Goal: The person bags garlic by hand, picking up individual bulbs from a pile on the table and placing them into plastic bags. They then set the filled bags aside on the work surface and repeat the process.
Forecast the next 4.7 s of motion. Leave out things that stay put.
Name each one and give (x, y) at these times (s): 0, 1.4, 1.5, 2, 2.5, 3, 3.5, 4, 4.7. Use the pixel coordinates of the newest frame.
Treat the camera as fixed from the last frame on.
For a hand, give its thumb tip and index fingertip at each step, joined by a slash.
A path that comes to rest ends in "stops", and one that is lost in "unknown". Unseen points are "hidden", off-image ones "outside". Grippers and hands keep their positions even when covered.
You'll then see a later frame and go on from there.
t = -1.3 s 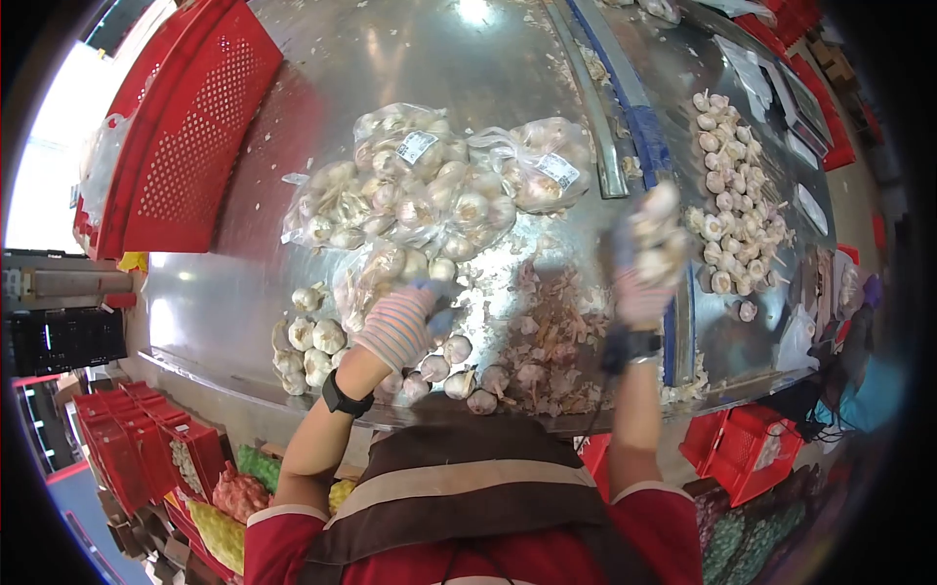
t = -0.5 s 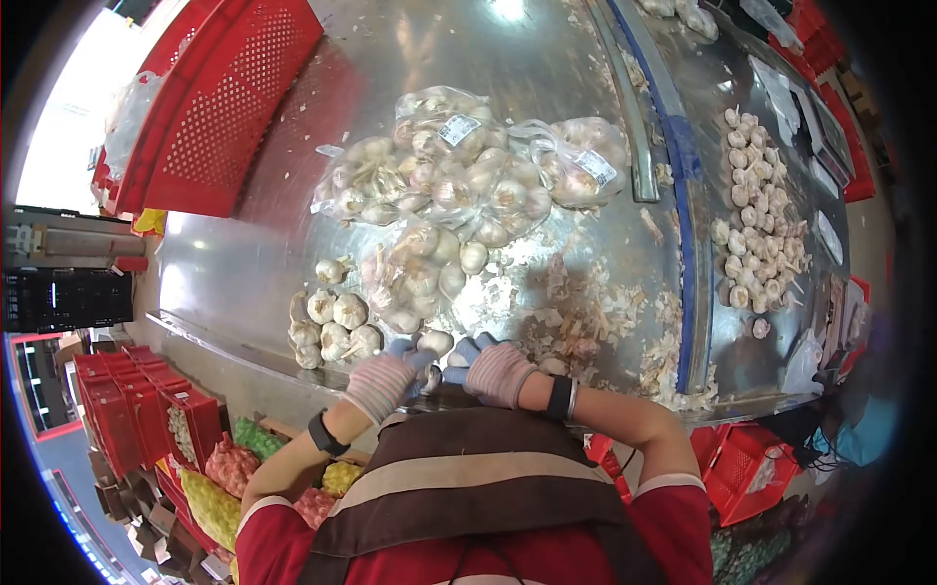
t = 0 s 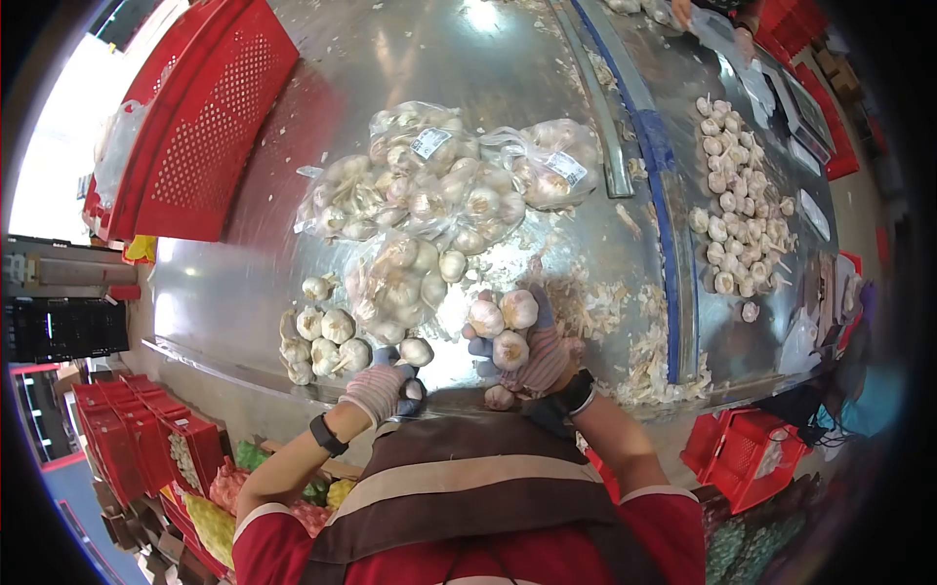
clear plastic garlic bag: (391, 284) (391, 284) (391, 284) (391, 284) (391, 284) (421, 282) (464, 282) (518, 277) (497, 316)
handful of garlic bulbs: hidden hidden (544, 369) (547, 364) (579, 295) hidden hidden hidden hidden
left hand: (405, 397)/(407, 379) (515, 382)/(527, 363) (516, 367)/(525, 351) (500, 396)/(514, 380) (518, 339)/(510, 279) (411, 285)/(401, 286) (479, 306)/(467, 308) (515, 352)/(516, 327) (486, 363)/(496, 332)
right hand: (537, 289)/(482, 305) (575, 353)/(566, 334) (572, 365)/(562, 350) (551, 382)/(538, 362) (626, 275)/(579, 268) (523, 271)/(519, 252) (505, 298)/(516, 296) (572, 255)/(575, 250) (500, 226)/(497, 193)

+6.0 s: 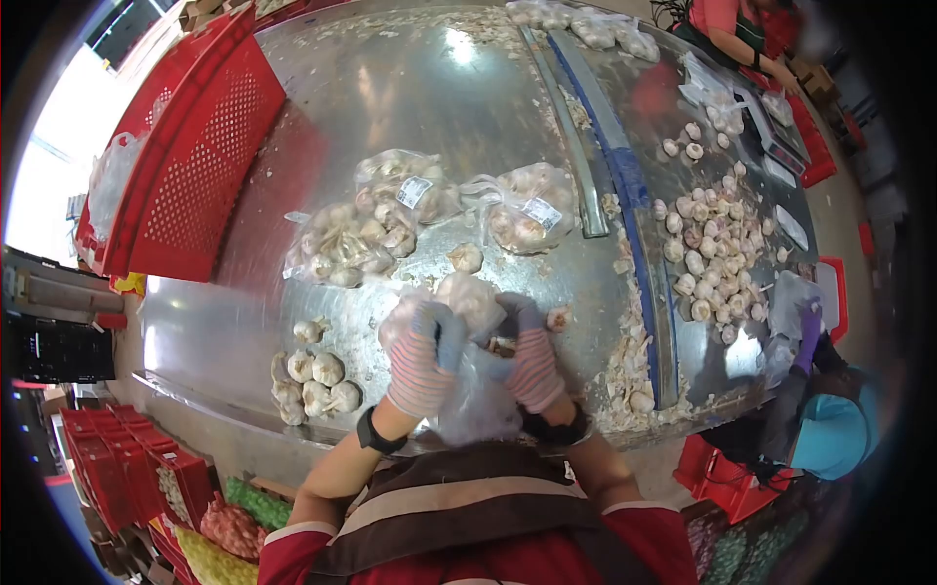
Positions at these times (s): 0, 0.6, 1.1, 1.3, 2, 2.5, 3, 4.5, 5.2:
clear plastic garlic bag: (476, 402) (443, 422) (481, 427) (484, 427) (444, 393) (503, 380) (412, 276) hidden hidden
clear plastic garlic bag: (457, 307) (476, 357) (460, 342) (471, 344) (541, 338) (591, 350) (521, 154) hidden hidden
left hand: (446, 318)/(446, 320) (379, 356)/(380, 369) (445, 354)/(437, 363) (450, 374)/(440, 380) (447, 331)/(443, 304) (507, 331)/(524, 314) (374, 145)/(382, 144) (399, 168)/(415, 150) (479, 219)/(465, 191)
right hand: (474, 344)/(495, 300) (603, 277)/(601, 273) (485, 380)/(486, 379) (498, 363)/(502, 360) (562, 332)/(559, 309) (571, 340)/(575, 314) (580, 329)/(583, 311) (545, 312)/(537, 283) (594, 269)/(544, 272)

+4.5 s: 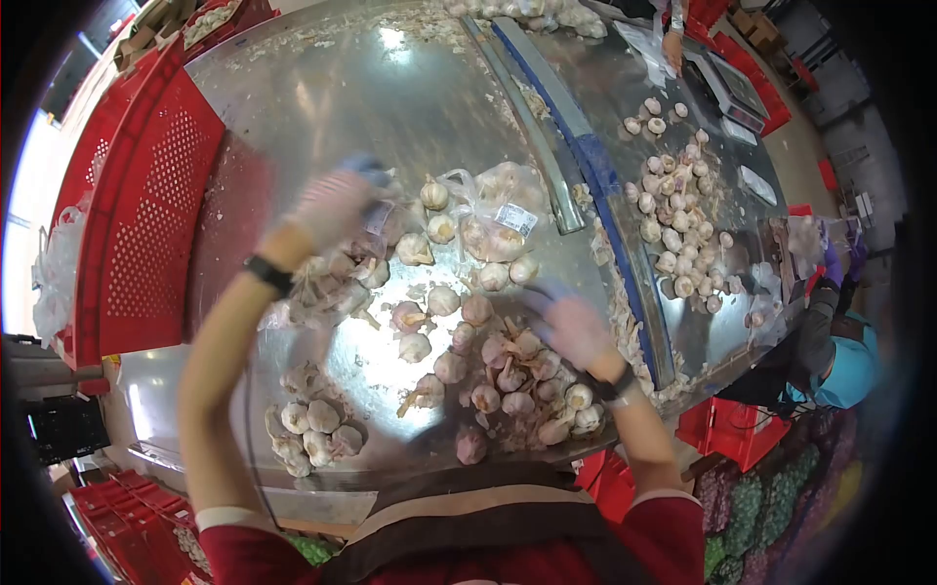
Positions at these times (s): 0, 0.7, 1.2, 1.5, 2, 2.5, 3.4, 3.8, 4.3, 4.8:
handful of garlic bulbs: hidden (556, 311) (556, 334) (641, 265) hidden hidden hidden hidden hidden hidden
white garlic bulb: hidden hidden hidden hidden (412, 286) (427, 331) hidden hidden hidden hidden
white garlic bulb: hidden hidden hidden hidden hidden hidden (423, 322) (427, 352) hidden hidden
handful of garlic bulbs: hidden hidden hidden hidden hidden (471, 291) (490, 318) (499, 330) (648, 230) hidden
left hand: (359, 199)/(374, 175) (449, 233)/(429, 204) (520, 364)/(535, 343) (431, 316)/(428, 292) (422, 288)/(412, 267) (396, 314)/(428, 307) (437, 333)/(423, 311) (414, 331)/(440, 334) (402, 370)/(395, 353) (443, 405)/(440, 385)
right hand: (537, 324)/(524, 297) (585, 278)/(533, 289) (585, 303)/(537, 302) (676, 247)/(647, 239) (453, 302)/(443, 262) (455, 298)/(453, 304) (484, 350)/(471, 324) (487, 315)/(471, 332) (665, 247)/(641, 229) (450, 382)/(440, 365)

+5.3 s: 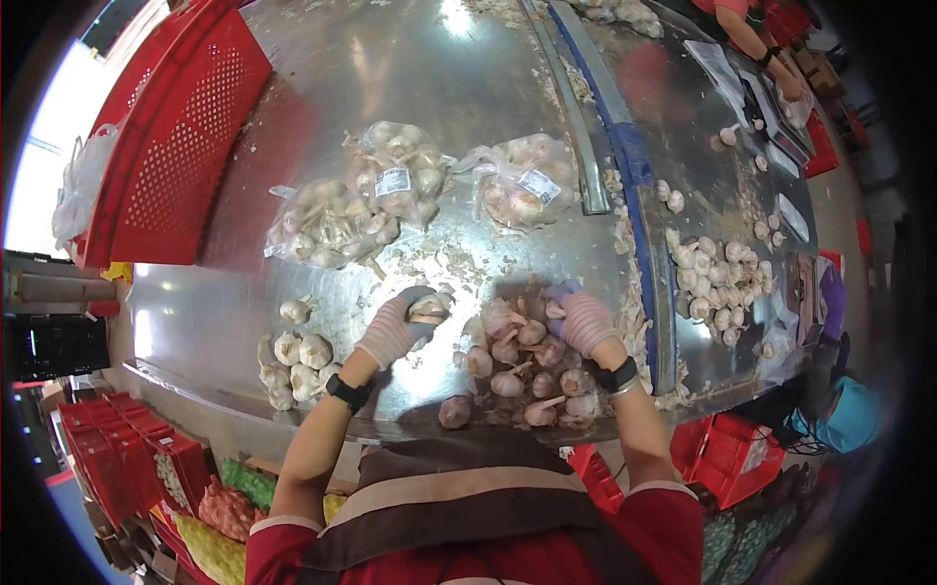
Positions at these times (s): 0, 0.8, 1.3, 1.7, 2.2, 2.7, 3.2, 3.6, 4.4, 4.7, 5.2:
handful of garlic bulbs: (555, 309) (711, 263) (695, 248) hidden hidden hidden hidden hidden hidden hidden hidden
handful of garlic bulbs: hidden hidden hidden hidden (563, 329) (553, 326) (608, 286) hidden hidden hidden hidden
white garlic bulb: hidden hidden hidden (472, 319) (474, 333) (525, 312) hidden hidden hidden hidden hidden
handful of garlic bulbs: hidden hidden hidden hidden hidden hidden hidden hidden hidden (603, 381) (583, 337)
left hand: (430, 317)/(434, 296) (514, 337)/(519, 293) (515, 333)/(522, 317) (479, 343)/(485, 337) (482, 341)/(488, 327) (536, 337)/(542, 296) (521, 334)/(521, 301) (529, 363)/(535, 344) (556, 347)/(578, 319) (563, 333)/(563, 305) (571, 357)/(568, 313)
right hand: (554, 315)/(554, 297) (740, 273)/(710, 249) (690, 265)/(712, 263) (569, 341)/(547, 301) (570, 312)/(541, 302) (586, 299)/(536, 284) (662, 280)/(624, 252) (708, 320)/(715, 297) (555, 397)/(546, 374) (610, 369)/(585, 356) (623, 328)/(585, 305)

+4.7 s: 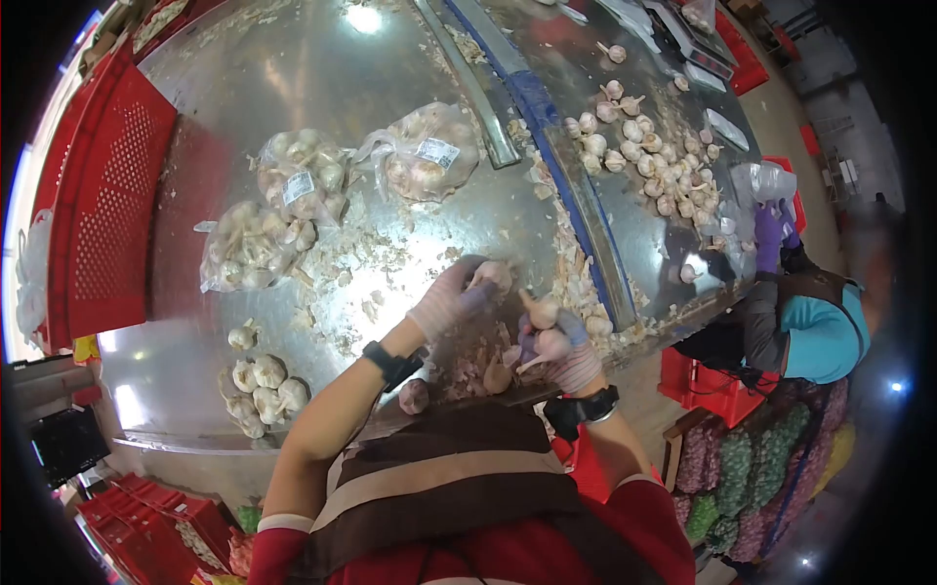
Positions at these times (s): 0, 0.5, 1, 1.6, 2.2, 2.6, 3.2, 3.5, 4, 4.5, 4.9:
labeled bag of pinkish garlic: (427, 151) (427, 151) (427, 151) (427, 151) (427, 151) (427, 151) (426, 146) (423, 159) (406, 239) (430, 176) (438, 261)
handful of garlic bulbs: (546, 328) (508, 287) hidden hidden hidden hidden hidden hidden hidden hidden hidden
pinkish garlic bulb: (496, 376) (496, 376) (483, 357) (462, 328) (540, 231) hidden hidden hidden hidden hidden hidden
purple garlic bulb: (414, 395) (414, 395) (414, 395) (414, 395) (414, 395) (423, 372) hidden hidden hidden hidden hidden
left hand: (493, 289)/(489, 262) (497, 310)/(483, 266) (499, 385)/(505, 368) (446, 295)/(479, 323) (428, 361)/(418, 346) (401, 363)/(406, 358) (423, 186)/(406, 164) (418, 170)/(414, 160) (398, 257)/(400, 262) (297, 244)/(295, 239) (400, 214)/(396, 198)
right hand: (549, 313)/(521, 307) (552, 269)/(505, 255) (592, 278)/(599, 266) (527, 366)/(545, 349) (590, 213)/(542, 207) (475, 276)/(456, 263) (502, 188)/(508, 166) (439, 200)/(445, 164) (443, 225)/(452, 214) (458, 198)/(469, 208) (468, 217)/(471, 219)

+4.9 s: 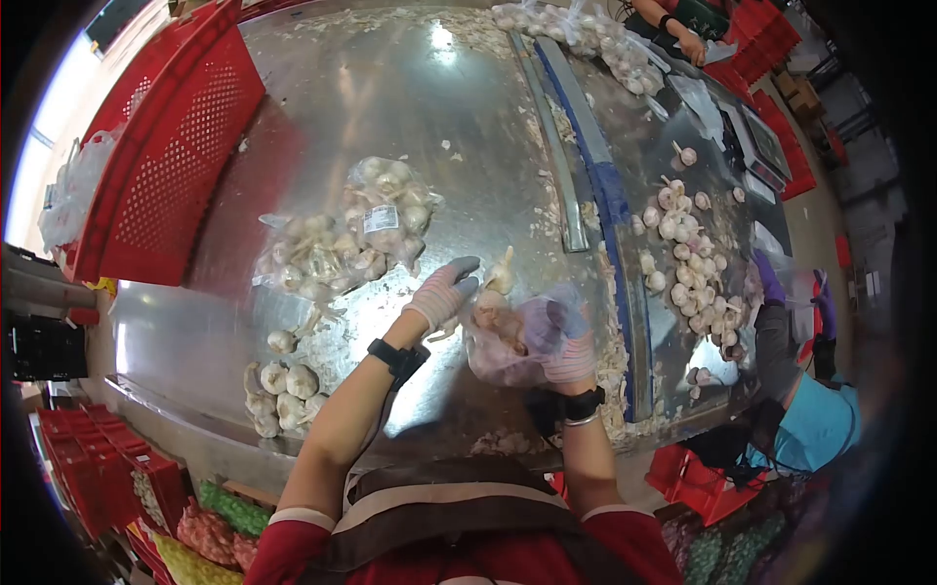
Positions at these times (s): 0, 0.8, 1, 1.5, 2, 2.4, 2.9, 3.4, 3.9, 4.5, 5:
labeled bag of pinkish garlic: (512, 336) (528, 340) (493, 281) (348, 290) (354, 330) (345, 320) (380, 321) (330, 330) (359, 338) (410, 372) (216, 393)
yellowish garlic bulb: (499, 275) (499, 275) (499, 275) (499, 275) (499, 275) (499, 275) (516, 254) (636, 243) hidden hidden hidden
white garlic bulb: hidden hidden hidden hidden hidden hidden (387, 331) (334, 339) (395, 344) hidden hidden
left hand: (475, 276)/(472, 258) (522, 308)/(522, 294) (467, 242)/(461, 239) (285, 242)/(305, 234) (333, 312)/(328, 306) (317, 311)/(329, 300) (352, 315)/(368, 299) (299, 335)/(314, 313) (397, 356)/(378, 319) (414, 361)/(410, 331) (177, 383)/(184, 396)
right hand: (555, 308)/(554, 309) (570, 347)/(574, 333) (559, 343)/(566, 324) (493, 358)/(495, 331) (523, 334)/(505, 345) (658, 287)/(650, 276) (489, 299)/(495, 255) (621, 250)/(640, 236) (387, 365)/(380, 331) (416, 365)/(400, 338) (355, 328)/(350, 291)

